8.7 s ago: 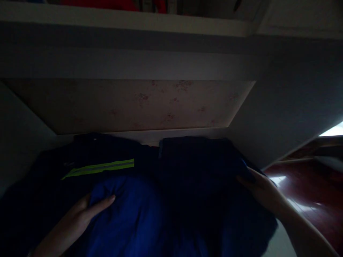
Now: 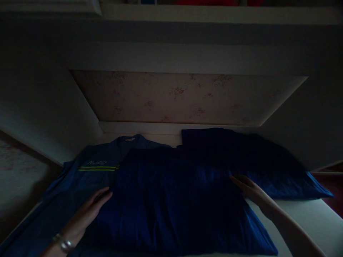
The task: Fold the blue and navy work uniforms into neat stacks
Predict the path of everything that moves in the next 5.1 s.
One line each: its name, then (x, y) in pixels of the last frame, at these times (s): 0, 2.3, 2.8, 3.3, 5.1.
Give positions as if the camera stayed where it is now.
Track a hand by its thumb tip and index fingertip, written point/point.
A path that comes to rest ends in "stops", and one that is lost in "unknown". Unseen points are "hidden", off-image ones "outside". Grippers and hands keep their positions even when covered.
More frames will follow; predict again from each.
light blue work shirt with thin stripes: (80, 189) (109, 206) (112, 212) (168, 203) (159, 187)
navy work shirt with wide reflective stripe: (177, 203) (258, 162) stops
left hand: (110, 191)/(110, 188) (160, 228)/(165, 223) unknown
right hand: (232, 174)/(233, 175) (186, 205)/(181, 206) (167, 141)/(163, 143) (230, 151)/(231, 150) (211, 150)/(215, 147)

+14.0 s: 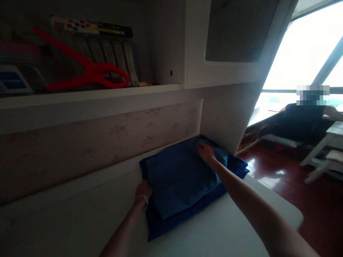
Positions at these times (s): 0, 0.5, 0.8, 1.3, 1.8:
light blue work shirt with thin stripes: (180, 178) (124, 176) outside outside outside
right hand: (197, 146)/(195, 145) (167, 141)/(167, 139) outside (144, 223)/(137, 210) (156, 186)/(160, 179)

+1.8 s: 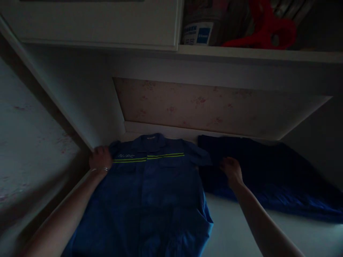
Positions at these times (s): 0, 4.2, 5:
light blue work shirt with thin stripes: (147, 196) (177, 180) (177, 180)
navy work shirt with wide reflective stripe: (268, 175) outside (290, 251)
left hand: (112, 152)/(109, 150) (252, 208)/(247, 208) outside/(222, 255)

